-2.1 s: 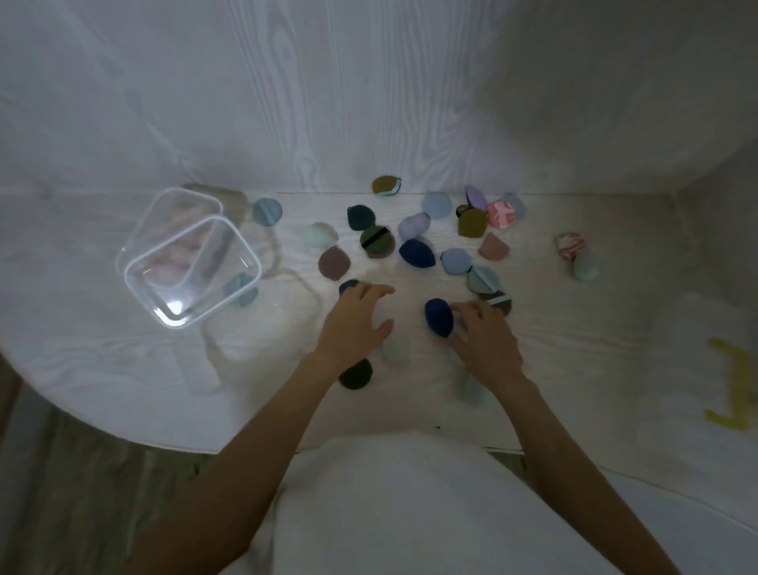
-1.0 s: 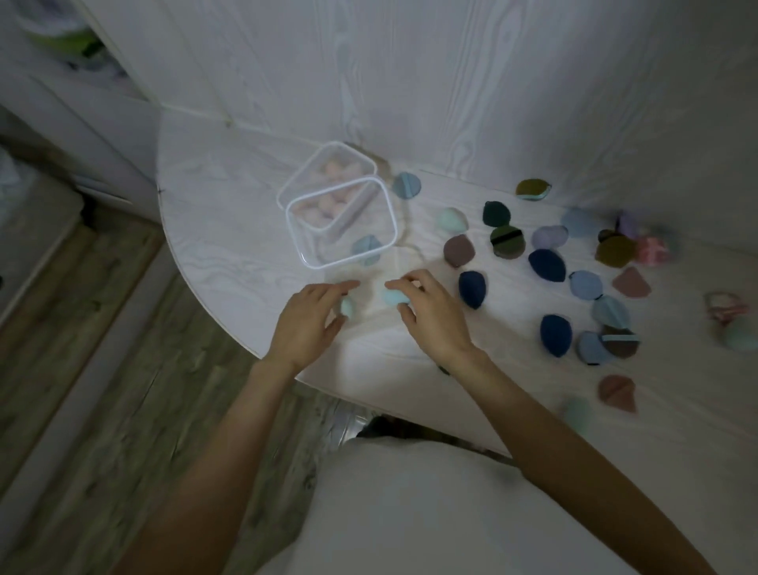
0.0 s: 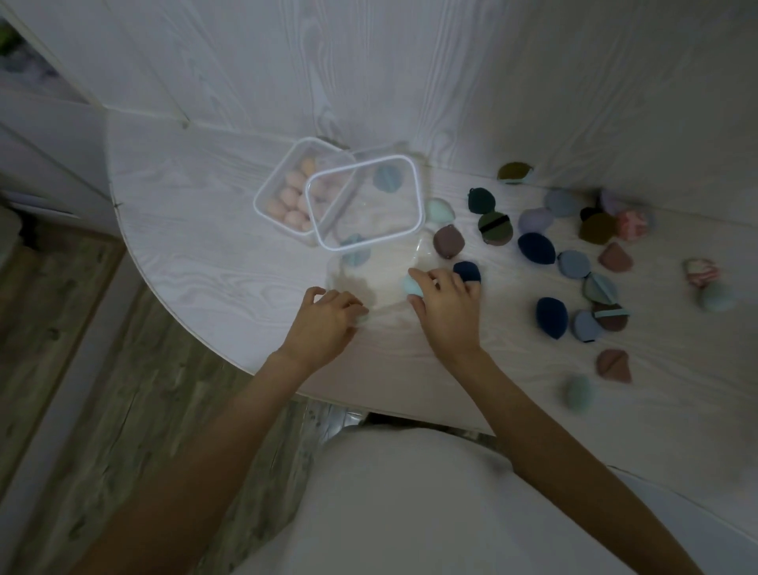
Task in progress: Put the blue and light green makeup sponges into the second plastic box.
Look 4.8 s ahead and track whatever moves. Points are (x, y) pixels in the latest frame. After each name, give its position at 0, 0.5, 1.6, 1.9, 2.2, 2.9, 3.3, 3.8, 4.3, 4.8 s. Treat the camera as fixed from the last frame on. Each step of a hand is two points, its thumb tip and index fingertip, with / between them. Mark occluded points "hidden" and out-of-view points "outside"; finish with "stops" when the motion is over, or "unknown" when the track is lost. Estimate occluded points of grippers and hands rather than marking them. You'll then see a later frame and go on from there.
light green makeup sponge: (413, 286) (373, 310) (379, 307) (381, 309) (381, 308) hidden hidden hidden hidden hidden
light green makeup sponge: (439, 211) (439, 211) (423, 252) (402, 286) (408, 290) (421, 298) (428, 303) stops
light green makeup sponge: (577, 392) (577, 392) (577, 392) (577, 392) (577, 392) (577, 392) (541, 325) (453, 294) stops
clear plastic box with white-rimmed hinged lid: (379, 275) (383, 274) (379, 278) (379, 274) (378, 273) (415, 277) stops
left hand: (346, 337)/(358, 317) (358, 329)/(364, 301) (377, 329)/(369, 308) (376, 331)/(374, 306) (377, 331)/(374, 300) (417, 326)/(429, 300) (419, 327)/(430, 301) (419, 329)/(426, 299) (411, 323)/(429, 293) (409, 326)/(427, 299)
right hand: (415, 296)/(418, 274) (373, 288)/(383, 295) (422, 256)/(413, 247) (403, 278)/(404, 268) (388, 287)/(404, 289) (553, 382)/(604, 355) (532, 330)/(547, 316) (452, 282)/(461, 287) (461, 284)/(460, 281) (538, 322)/(555, 307)

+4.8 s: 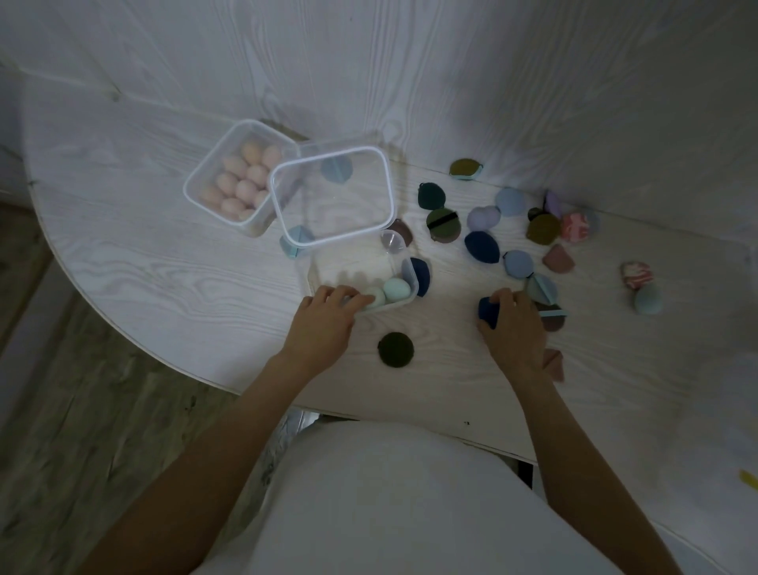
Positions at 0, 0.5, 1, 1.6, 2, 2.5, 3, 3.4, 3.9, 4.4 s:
navy blue makeup sponge: (489, 312) (379, 256) (370, 272) (369, 279) stops
navy blue makeup sponge: (482, 247) (482, 247) (482, 247) (477, 244) (440, 245) (341, 271) (347, 281) stops
navy blue makeup sponge: (417, 276) (417, 276) (417, 276) (417, 276) (417, 276) (417, 276) (417, 274) (417, 273) (342, 272) (320, 289)
left hand: (348, 323)/(366, 296) (345, 328)/(366, 299) (345, 328)/(364, 297) (346, 326)/(364, 294) (350, 320)/(347, 295) (342, 327)/(340, 305) (339, 327)/(339, 302) (339, 328)/(336, 301) (323, 330)/(319, 311) (321, 333)/(320, 312)
right hand: (478, 322)/(495, 307) (377, 272)/(372, 236) (366, 269)/(369, 250) (476, 255)/(486, 229) (435, 251)/(447, 230) (344, 279)/(327, 270) (354, 271)/(348, 261) (409, 288)/(425, 267) (348, 274)/(330, 259) (324, 288)/(320, 285)

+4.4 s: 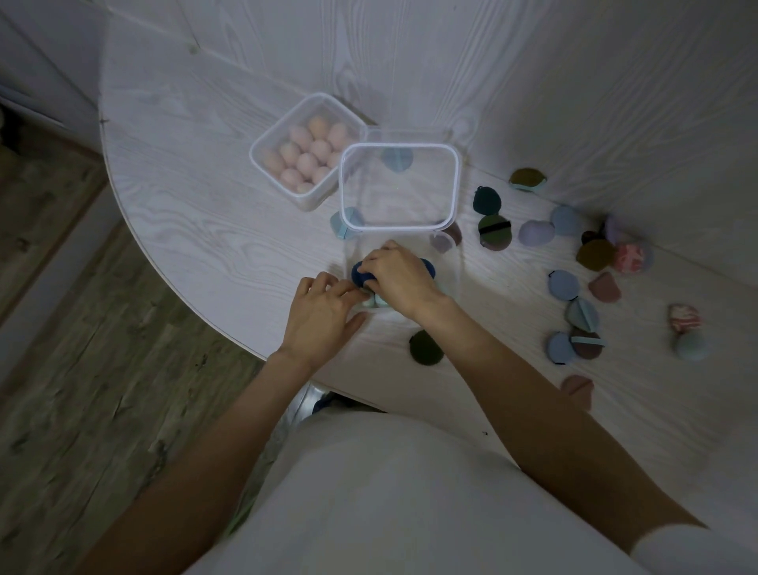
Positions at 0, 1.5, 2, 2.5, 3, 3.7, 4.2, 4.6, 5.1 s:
light green makeup sponge: (690, 345) hidden (572, 312) (408, 244) (408, 254) (407, 266) stops
lavender makeup sponge: (537, 232) (562, 245) (506, 290) (369, 260) (388, 249) (398, 251) (401, 249) (379, 252) (379, 252)
clear plastic box with white-rimmed hinged lid: (400, 270) (400, 270) (400, 270) (400, 270) (393, 272) (395, 278) (389, 281) (389, 280) (396, 275)
left hand: (359, 317)/(361, 297) (541, 251)/(540, 235) (486, 298)/(466, 273) (371, 269)/(353, 246) (380, 257)/(384, 243) (382, 266)/(384, 259) (383, 264)/(385, 250) (379, 255)/(380, 240) (374, 258)/(377, 239)
right hand: (369, 273)/(365, 270) (652, 344)/(656, 324) (566, 321)/(577, 293) (414, 269)/(412, 247) (410, 261)/(408, 259) (430, 264)/(427, 271) (446, 278)/(454, 249) (455, 233)/(488, 204) (460, 208)/(490, 182)

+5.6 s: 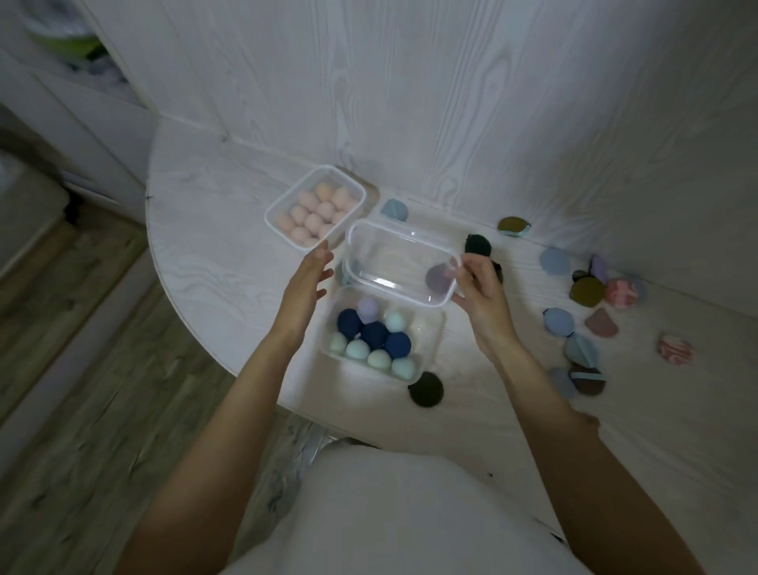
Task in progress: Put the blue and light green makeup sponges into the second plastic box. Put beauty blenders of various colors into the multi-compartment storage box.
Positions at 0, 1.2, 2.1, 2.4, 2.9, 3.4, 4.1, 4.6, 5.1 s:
clear plastic box with white-rimmed hinged lid: (381, 332) (357, 317) (282, 285) stops
clear multi-compartment box with yellow handle: outside outside outside outside (739, 494) (730, 499) outside outside outside
left hand: (323, 249)/(330, 239) (315, 325)/(305, 308) (484, 341)/(496, 324) (676, 433)/(690, 412) (700, 454)/(658, 426) (689, 463)/(652, 452) (673, 438)/(621, 410) (684, 450)/(649, 401) (702, 461)/(690, 424)
right hand: (454, 266)/(451, 260) (364, 361)/(365, 304) (503, 375)/(507, 354) (757, 506)/outside (710, 541)/outside (726, 534)/outside outside (718, 540)/(757, 483) (746, 537)/outside

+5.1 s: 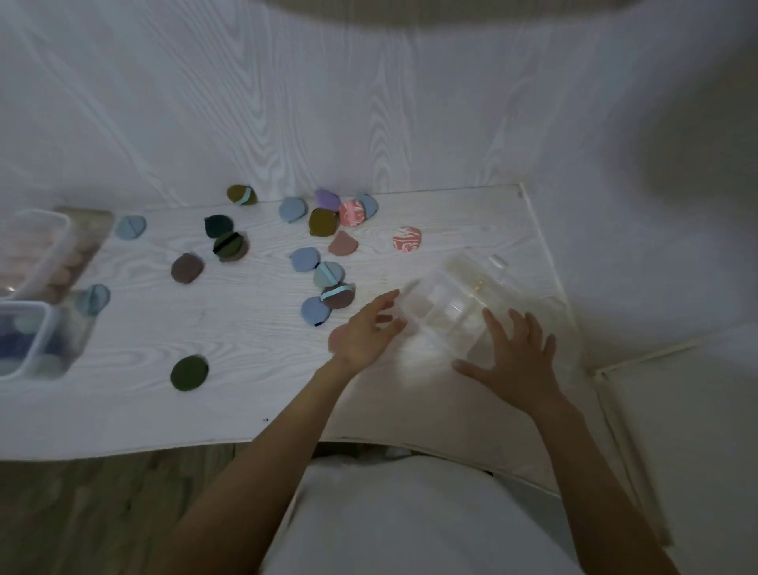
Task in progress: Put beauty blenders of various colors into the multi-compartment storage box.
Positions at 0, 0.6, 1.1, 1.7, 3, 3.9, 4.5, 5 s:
clear multi-compartment box with yellow handle: (474, 320) (484, 349) stops
blue powder puff: (315, 311) (315, 311) (293, 306) (420, 283) (408, 329) stops
gray-blue powder puff with light blue strap: (328, 275) (323, 274) (364, 275) (470, 276) (416, 330) stops
blue powder puff: (304, 260) (304, 260) (304, 260) (304, 260) (312, 262) (351, 270) (421, 313) (423, 322)
left hand: (404, 316)/(397, 291) (295, 309)/(281, 299) (296, 305)/(286, 305) (423, 284)/(415, 280) (320, 265)/(316, 251) (343, 265)/(338, 259) (415, 298)/(417, 301) (429, 305)/(431, 311)
right hand: (456, 359)/(488, 308) (319, 273)/(333, 247) (351, 278)/(358, 262) (476, 274)/(485, 266) (414, 319)/(419, 313) (426, 314)/(415, 320) (454, 315)/(441, 306) (424, 338)/(440, 303)

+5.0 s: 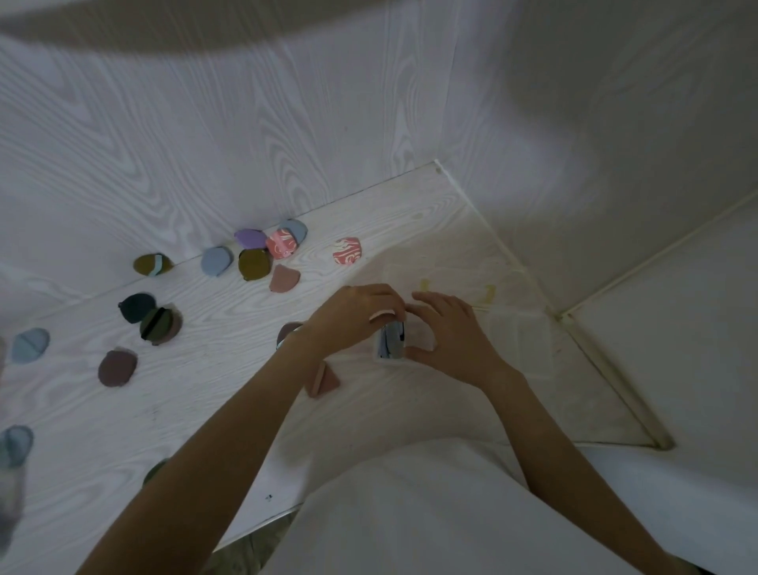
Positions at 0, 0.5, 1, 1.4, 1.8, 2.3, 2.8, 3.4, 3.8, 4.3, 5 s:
blue powder puff: (216, 261) (216, 261) (216, 261) (216, 261) (216, 261) (222, 263) (279, 293) (410, 337) (399, 343) (394, 348) hidden
gray-blue powder puff: (293, 231) (293, 231) (293, 231) (293, 231) (293, 231) (293, 233) (353, 269) (455, 309) (431, 331) (408, 346) hidden
left hand: (397, 315)/(401, 319) (387, 336)/(391, 315) (384, 341)/(386, 333) (370, 327)/(369, 309) (245, 255)/(239, 243) (222, 267)/(225, 262) (281, 290)/(272, 284) (416, 344)/(411, 333) (406, 347)/(409, 335) (406, 358)/(401, 331) (268, 365)/(277, 348)
right hand: (403, 348)/(406, 306) (401, 340)/(403, 308) (402, 333)/(407, 332) (397, 333)/(402, 331) (336, 248)/(328, 236) (299, 236)/(295, 237) (362, 264)/(354, 257) (457, 307)/(461, 288) (429, 330)/(436, 318) (410, 335)/(417, 336) (351, 342)/(339, 340)

